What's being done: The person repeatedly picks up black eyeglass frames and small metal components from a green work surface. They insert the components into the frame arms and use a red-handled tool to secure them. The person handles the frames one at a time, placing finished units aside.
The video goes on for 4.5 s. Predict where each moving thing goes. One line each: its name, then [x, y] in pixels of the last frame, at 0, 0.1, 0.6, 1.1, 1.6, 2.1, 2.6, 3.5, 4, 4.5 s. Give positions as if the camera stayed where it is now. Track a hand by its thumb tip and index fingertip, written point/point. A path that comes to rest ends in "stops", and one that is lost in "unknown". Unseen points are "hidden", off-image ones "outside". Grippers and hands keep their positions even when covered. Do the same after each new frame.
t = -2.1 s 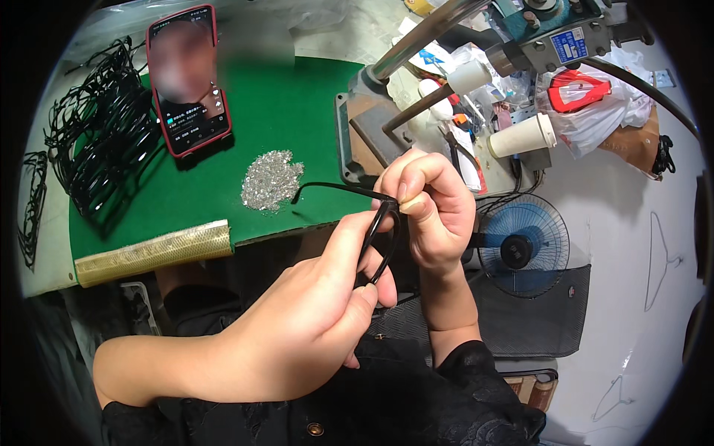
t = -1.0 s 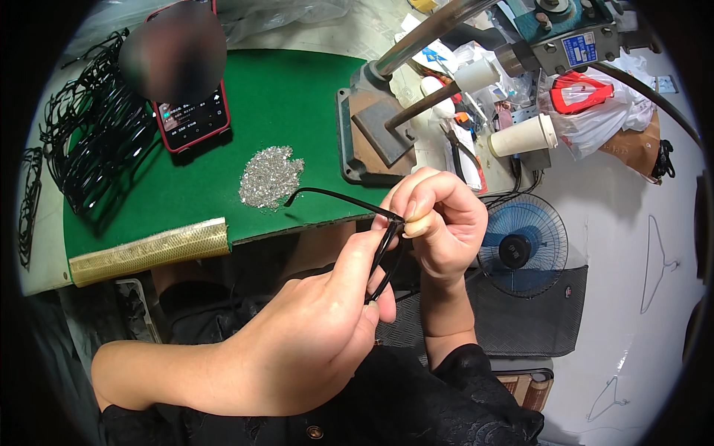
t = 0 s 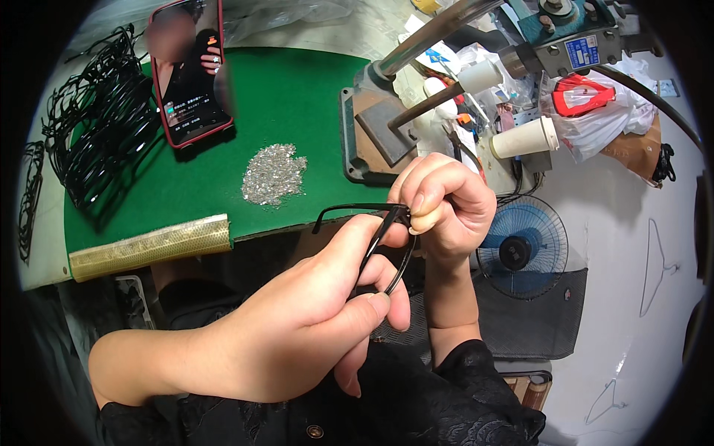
black eyeglass frame: [385, 254] [385, 254] [414, 199] [465, 118] [485, 121] [496, 132] [494, 138] [450, 123] hidden hidden
left hand: [386, 305]/[398, 242] [387, 306]/[399, 242] [430, 237]/[430, 199] [486, 93]/[476, 81] [506, 95]/[499, 89] [510, 107]/[507, 105] [503, 112]/[497, 105] [435, 151]/[441, 133] [52, 318]/[43, 307] unknown
right hand: [411, 206]/[415, 204] [410, 205]/[412, 203] [464, 161]/[462, 138] [452, 163]/[447, 159] [456, 169]/[445, 158] [548, 145]/[538, 142] unknown

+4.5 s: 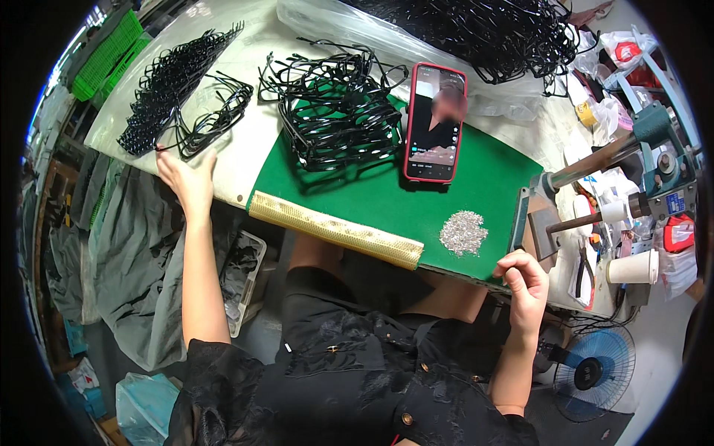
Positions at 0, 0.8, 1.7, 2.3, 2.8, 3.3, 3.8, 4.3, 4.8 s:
small stack of black eyeglass frames: [221, 114] [225, 110] [207, 38] hidden hidden hidden hidden hidden hidden
black eyeglass frame: hidden hidden hidden hidden [318, 34] [325, 266] [402, 217] [419, 242] [420, 225]
left hand: [206, 149]/[161, 148] [211, 145]/[218, 111] [189, 41]/[200, 36] [337, 89]/[329, 78] [274, 26]/[275, 19] [281, 187]/[334, 150] [401, 245]/[425, 188] [412, 243]/[448, 186] [414, 242]/[439, 204]
right hand: [506, 271]/[501, 266] [514, 253]/[512, 253] [505, 260]/[504, 258] [502, 251]/[502, 249] [496, 257]/[497, 254] [488, 262]/[488, 255] [493, 270]/[489, 260] [485, 259]/[487, 258] [486, 263]/[489, 259]

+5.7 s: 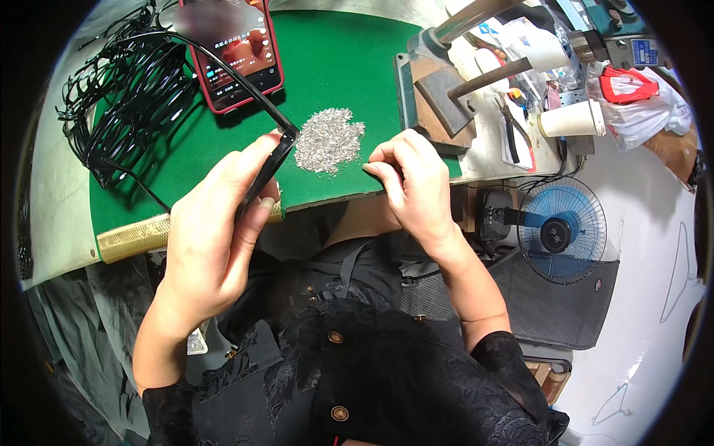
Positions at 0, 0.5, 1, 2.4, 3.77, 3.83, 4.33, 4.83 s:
black eyeglass frame: [261, 181] [261, 185] [416, 232] [416, 238] [540, 93] [542, 91] [554, 107] [557, 115]
left hand: [264, 200]/[278, 138] [266, 207]/[283, 131] [420, 273]/[432, 206] [426, 283]/[436, 221] [571, 73]/[549, 51] [571, 73]/[550, 51] [577, 82]/[565, 69] [575, 88]/[565, 76]
right hand: [374, 165]/[383, 161] [381, 159]/[388, 155] [470, 188]/[458, 179] [462, 198]/[460, 187] [520, 131]/[517, 123] [521, 130]/[517, 122] [605, 124]/[597, 117] unknown

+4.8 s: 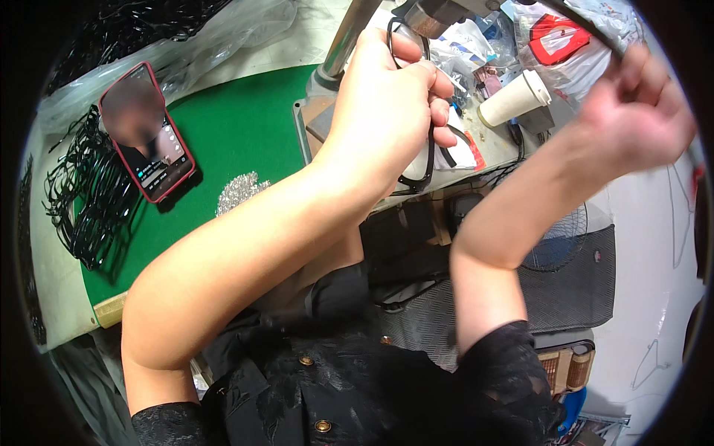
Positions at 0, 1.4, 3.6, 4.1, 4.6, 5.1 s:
black eyeglass frame: [426, 106] [273, 202] [94, 359] [179, 274] [296, 263] [305, 262]
left hand: [436, 66]/[422, 58] [267, 238]/[268, 205] [55, 325]/[91, 341] [194, 309]/[192, 235] [301, 305]/[308, 236] [310, 305]/[319, 252]
right hand: [682, 151]/[627, 130] [295, 179]/[273, 185] [284, 211]/[290, 205] [283, 208]/[291, 203] [315, 211]/[320, 204] [316, 210]/[326, 204]

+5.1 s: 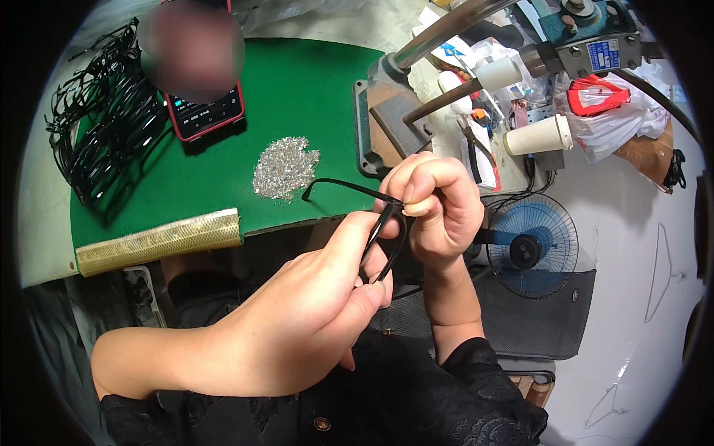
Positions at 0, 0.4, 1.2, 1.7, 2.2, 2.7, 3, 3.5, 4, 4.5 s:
black eyeglass frame: [382, 245] [385, 248] [384, 248] [384, 250] [386, 244] [407, 239] [446, 179] [493, 117] [511, 125] [509, 132]
red-handled press lever: [665, 104] [665, 104] [665, 104] [665, 104] [665, 104] [665, 104] [665, 104] [665, 104] [665, 104] [646, 110]
left hand: [381, 290]/[391, 237] [379, 300]/[394, 245] [394, 295]/[404, 240] [394, 298]/[406, 242] [385, 291]/[399, 238] [449, 257]/[439, 222] [492, 159]/[478, 151] [520, 91]/[513, 87] [532, 106]/[526, 106] [525, 108]/[521, 106]
right hand: [415, 196]/[412, 192] [422, 201]/[415, 196] [428, 200]/[423, 195] [417, 210]/[422, 193] [404, 202]/[424, 185] [457, 165]/[460, 153] [495, 139]/[485, 126] [491, 146]/[474, 140] [550, 138]/[538, 131] unknown

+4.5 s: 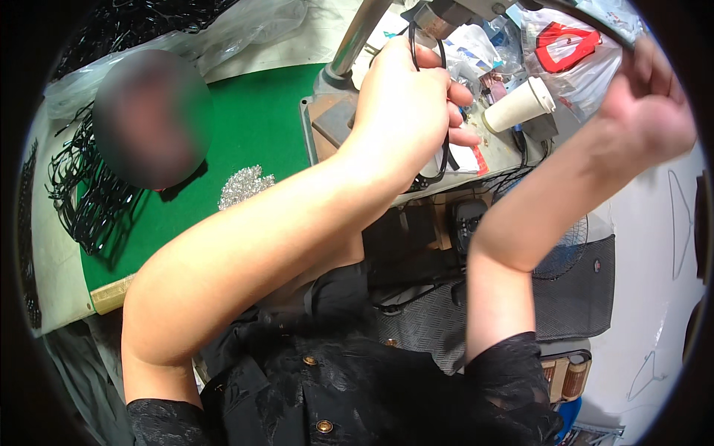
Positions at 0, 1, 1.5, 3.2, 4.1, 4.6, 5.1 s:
black eyeglass frame: [440, 106] [329, 128] [44, 304] [449, 94] [401, 79] [278, 207] [55, 321]
left hand: [449, 74]/[446, 73] [331, 160]/[330, 142] [48, 301]/[38, 286] [451, 75]/[447, 68] [424, 75]/[414, 68] [280, 235]/[275, 214] [68, 320]/[61, 307]

